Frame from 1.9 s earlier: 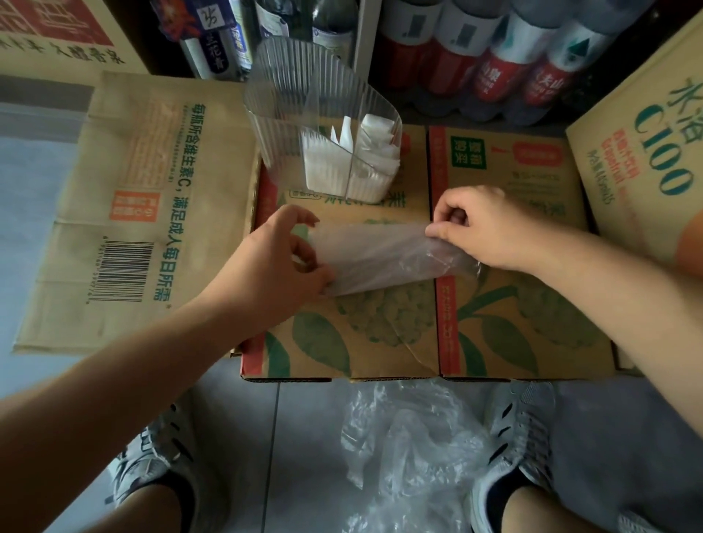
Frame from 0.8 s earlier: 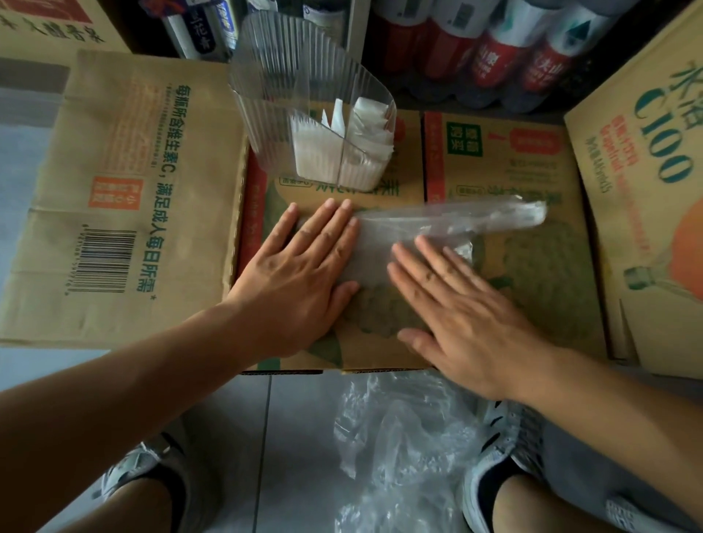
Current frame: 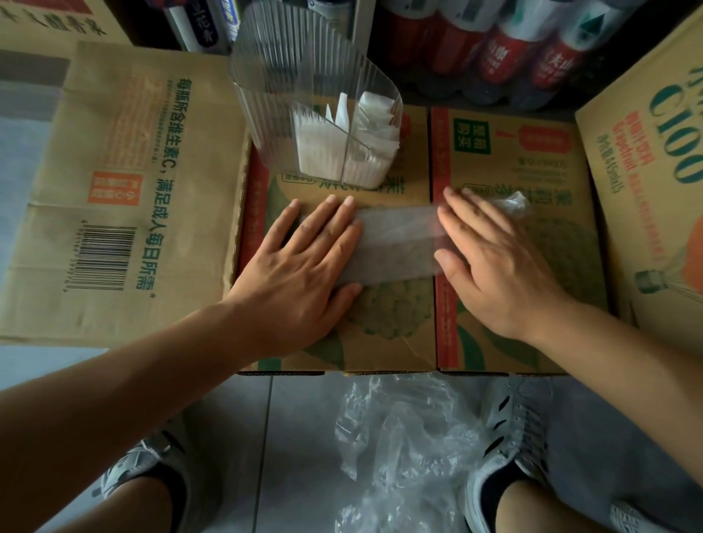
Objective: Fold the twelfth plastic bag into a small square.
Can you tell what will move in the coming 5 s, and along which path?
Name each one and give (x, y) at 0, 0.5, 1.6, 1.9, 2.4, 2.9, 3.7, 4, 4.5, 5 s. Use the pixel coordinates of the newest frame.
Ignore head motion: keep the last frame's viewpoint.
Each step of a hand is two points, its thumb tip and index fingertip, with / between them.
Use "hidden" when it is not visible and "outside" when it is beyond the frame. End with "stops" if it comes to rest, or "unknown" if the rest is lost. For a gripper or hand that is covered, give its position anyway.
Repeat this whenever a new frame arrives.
translucent plastic bag: (401, 242) (390, 236) (382, 221) (392, 219) (389, 219) (400, 222) (390, 220) (406, 212) (412, 213) hidden
left hand: (356, 278)/(350, 217) (355, 287)/(360, 240) (331, 215)/(323, 194) (319, 249)/(357, 213) (355, 294)/(352, 222) (355, 297)/(355, 226) (370, 224)/(344, 205) (378, 232)/(364, 218) (400, 235)/(405, 238) unknown
right hand: (439, 247)/(442, 205) (414, 273)/(418, 265) (421, 195)/(430, 197) (417, 197)/(427, 199) (425, 206)/(417, 181) (436, 248)/(438, 195) (403, 258)/(403, 231) (407, 263)/(399, 234) (427, 257)/(422, 220) unknown

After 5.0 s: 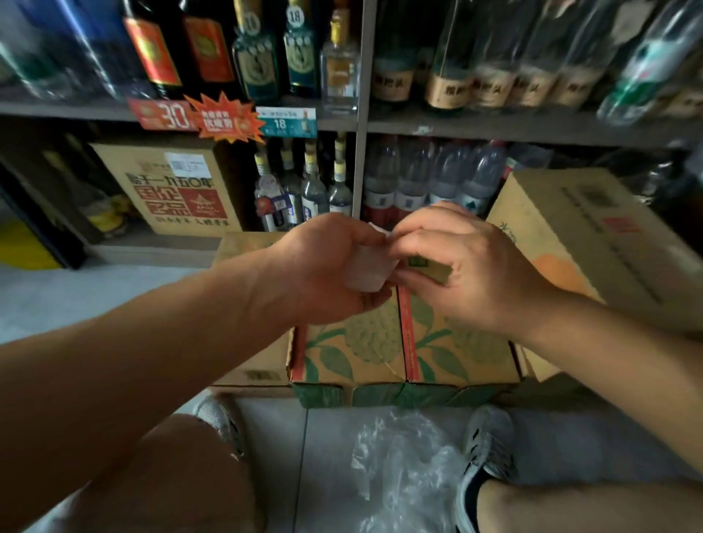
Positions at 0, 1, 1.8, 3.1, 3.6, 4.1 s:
translucent plastic bag: (371, 266) (399, 255) (403, 266) (408, 271) (405, 274) (403, 285)
left hand: (386, 247)/(399, 242) (381, 288)/(393, 253) (429, 289)/(432, 262) (419, 280)/(430, 258) (422, 290)/(428, 254) (417, 307)/(427, 265)
right hand: (395, 268)/(391, 253) (412, 253)/(401, 253) (410, 248)/(401, 255) (428, 221)/(426, 224) (424, 230)/(426, 238) (422, 249)/(428, 240)

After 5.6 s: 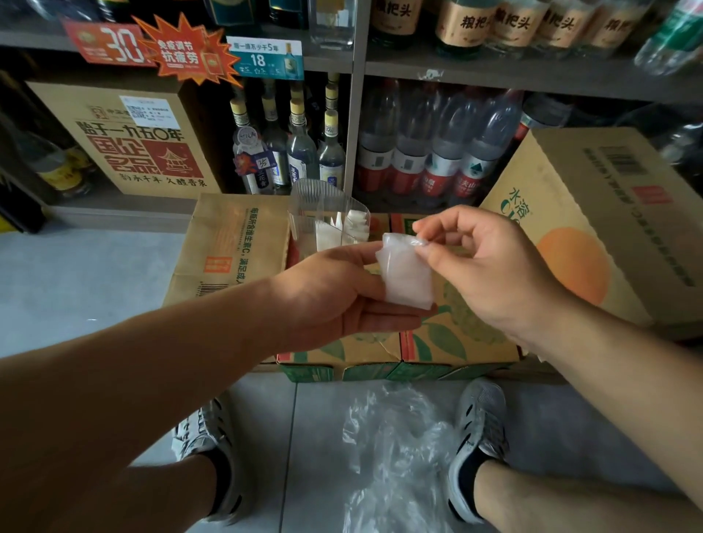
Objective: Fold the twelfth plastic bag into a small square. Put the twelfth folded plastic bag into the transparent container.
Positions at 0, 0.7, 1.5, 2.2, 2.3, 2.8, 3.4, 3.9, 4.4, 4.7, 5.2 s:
translucent plastic bag: (404, 270) (395, 277) (399, 311) (381, 295) (382, 299) (394, 291) (379, 292) (372, 274) (382, 279) (378, 278) (373, 283)
left hand: (394, 296)/(427, 263) (409, 292)/(408, 265) (397, 261)/(391, 262) (397, 251)/(395, 258) (397, 249)/(401, 259) (410, 270)/(397, 257) (379, 279)/(381, 279) (374, 283)/(380, 277) (378, 271)/(392, 276) (376, 281)/(381, 274) (369, 279)/(366, 275)
right hand: (417, 246)/(417, 240) (408, 257)/(402, 258) (409, 262)/(410, 257) (407, 253)/(408, 245) (405, 255)/(408, 248) (404, 251)/(406, 246) (401, 285)/(399, 272) (384, 285)/(383, 290) (383, 271)/(381, 282) (383, 280)/(390, 264) (381, 285)/(378, 285)

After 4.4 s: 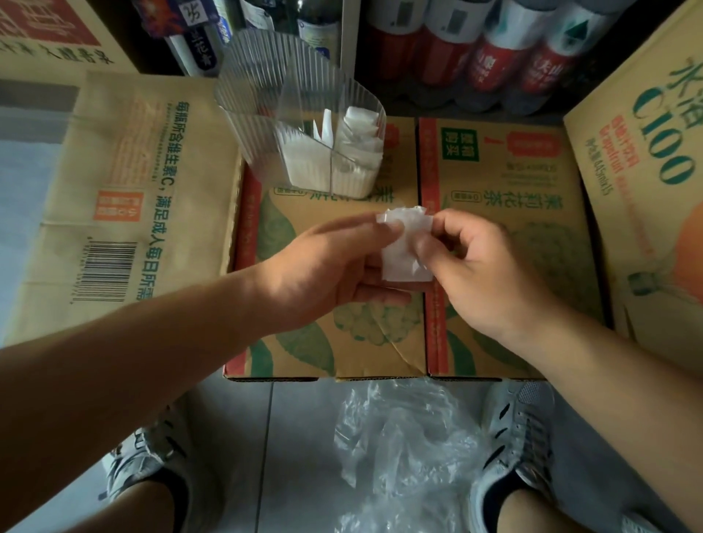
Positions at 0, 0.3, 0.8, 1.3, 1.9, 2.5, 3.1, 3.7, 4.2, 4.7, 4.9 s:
translucent plastic bag: (405, 244) (397, 241) (388, 249) (392, 244) (344, 126) (316, 73) (329, 68) (317, 135) (314, 140) (313, 127) (319, 131)
left hand: (399, 232)/(421, 236) (393, 247)/(402, 231) (380, 243)/(375, 235) (397, 251)/(393, 245) (311, 197)/(289, 202) (292, 156)/(254, 61) (305, 160)/(341, 110) (303, 163)/(305, 62) (293, 154)/(248, 21) (294, 157)/(239, 26) (292, 155)/(238, 27)
right hand: (407, 230)/(403, 250) (405, 245)/(420, 217) (401, 253)/(397, 252) (401, 251)/(401, 251) (368, 131)/(366, 129) (336, 69)/(340, 78) (330, 69)/(346, 76) (303, 159)/(311, 135) (296, 162)/(307, 127) (300, 160)/(321, 114) (311, 166)/(326, 120)

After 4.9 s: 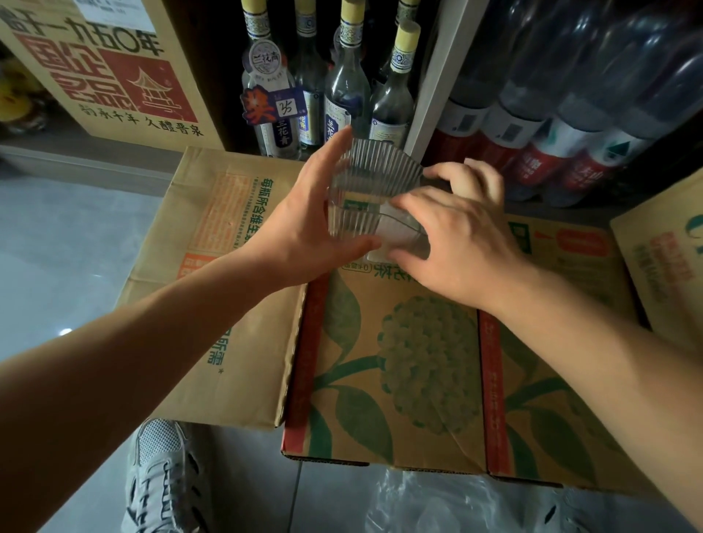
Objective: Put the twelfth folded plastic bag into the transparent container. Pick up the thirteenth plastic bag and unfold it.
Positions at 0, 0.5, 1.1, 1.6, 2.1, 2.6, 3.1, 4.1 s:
clear plastic bag with handles: hidden hidden outside outside outside outside (537, 522) (469, 385)
left hand: (370, 240)/(341, 135) (368, 253)/(321, 144) outside outside outside (393, 401)/(376, 409) (416, 279)/(393, 333) (417, 302)/(418, 291)
right hand: (387, 252)/(402, 212) (420, 256)/(429, 212) outside outside outside (602, 464)/(603, 435) (559, 362)/(565, 356) (467, 341)/(479, 340)

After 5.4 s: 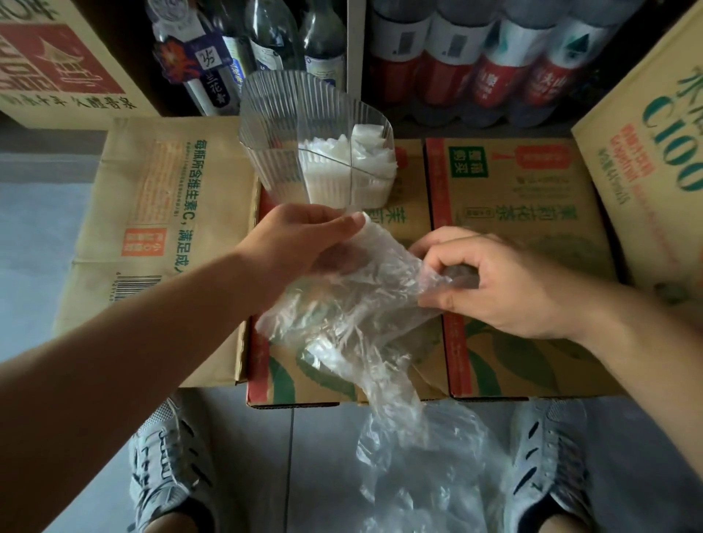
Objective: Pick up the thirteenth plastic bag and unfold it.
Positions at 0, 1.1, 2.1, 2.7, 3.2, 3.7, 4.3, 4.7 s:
clear plastic bag with handles: (357, 308) (352, 283) (384, 289) (385, 266) (393, 259) stops
left hand: (366, 225)/(364, 235) (304, 208)/(312, 219) (329, 277)/(272, 263) (317, 304)/(318, 291) (345, 319)/(319, 284) (328, 317)/(305, 281) (325, 316)/(334, 287) (322, 322)/(333, 287)
right hand: (415, 299)/(422, 300) (489, 247)/(484, 275) (488, 319)/(470, 322) (516, 334)/(523, 312) (499, 276)/(519, 270) (531, 281)/(539, 269) (529, 302)/(526, 300) (521, 315)/(527, 312)

